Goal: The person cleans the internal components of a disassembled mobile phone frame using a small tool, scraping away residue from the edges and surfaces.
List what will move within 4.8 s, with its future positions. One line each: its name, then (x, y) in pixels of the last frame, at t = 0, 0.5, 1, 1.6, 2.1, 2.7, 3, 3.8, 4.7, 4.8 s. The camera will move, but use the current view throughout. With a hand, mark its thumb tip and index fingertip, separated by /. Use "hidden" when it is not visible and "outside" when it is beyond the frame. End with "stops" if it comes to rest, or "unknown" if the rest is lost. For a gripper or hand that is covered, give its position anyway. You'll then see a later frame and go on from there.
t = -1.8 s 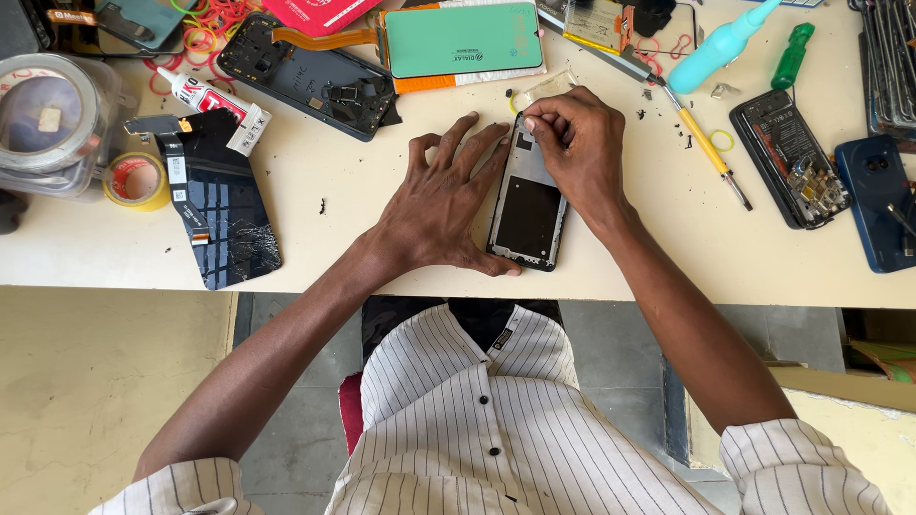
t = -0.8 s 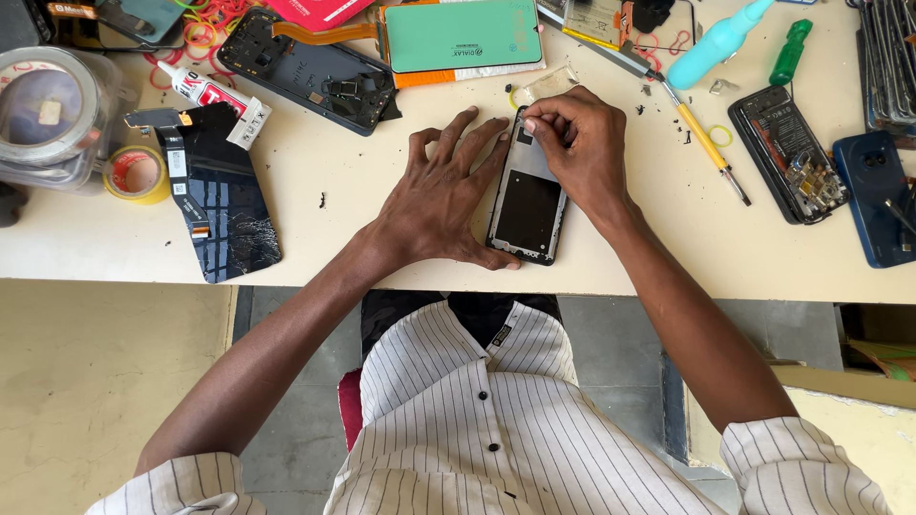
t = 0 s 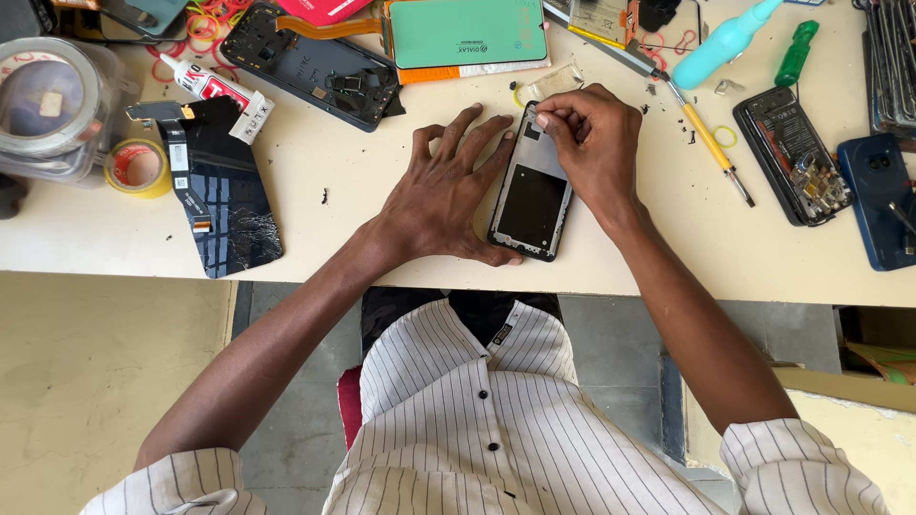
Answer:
small thin metal scraping tool: (537, 113) (534, 112) (526, 128) (535, 130) (536, 131) (538, 131) (533, 135) (539, 136) stops
right hand: (540, 119)/(540, 107) (534, 117)/(536, 106) (530, 132)/(527, 123) (533, 133)/(533, 125) (535, 135)/(536, 127) (537, 135)/(539, 127) (535, 140)/(532, 133) (539, 142)/(539, 133) stops

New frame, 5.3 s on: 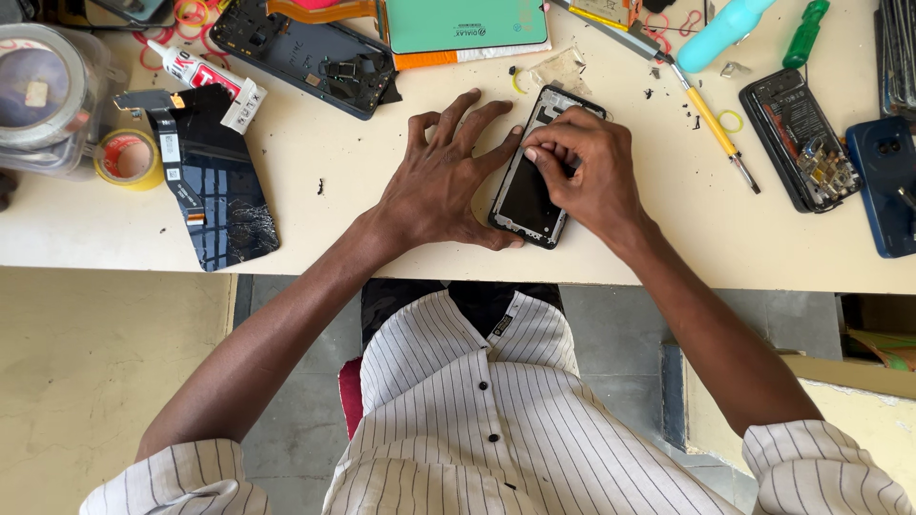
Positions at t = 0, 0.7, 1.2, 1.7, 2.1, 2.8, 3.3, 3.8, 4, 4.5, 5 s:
small thin metal scraping tool: (525, 147) (542, 126) (538, 131) (542, 129) (542, 128) (543, 129) (536, 142) (537, 134) (525, 149) (520, 157) (532, 143)
right hand: (532, 153)/(528, 142) (540, 131)/(540, 124) (540, 137)/(538, 128) (543, 133)/(541, 125) (544, 133)/(540, 127) (545, 132)/(543, 126) (541, 145)/(536, 138) (540, 139)/(536, 129) (528, 154)/(526, 145) (524, 161)/(523, 151) (538, 146)/(536, 135)

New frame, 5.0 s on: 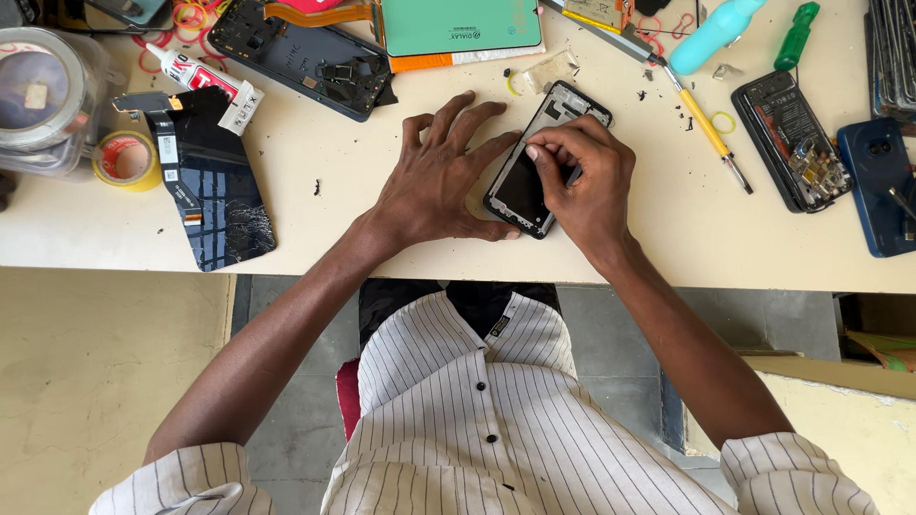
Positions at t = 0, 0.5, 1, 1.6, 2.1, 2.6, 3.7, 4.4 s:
small thin metal scraping tool: (527, 145) (527, 145) (524, 155) (531, 149) (515, 170) (530, 151) (531, 155) (527, 160)
right hand: (533, 148)/(531, 137) (530, 148)/(531, 141) (531, 158)/(529, 148) (537, 152)/(535, 145) (523, 177)/(519, 166) (535, 155)/(535, 146) (535, 157)/(535, 149) (532, 162)/(531, 153)

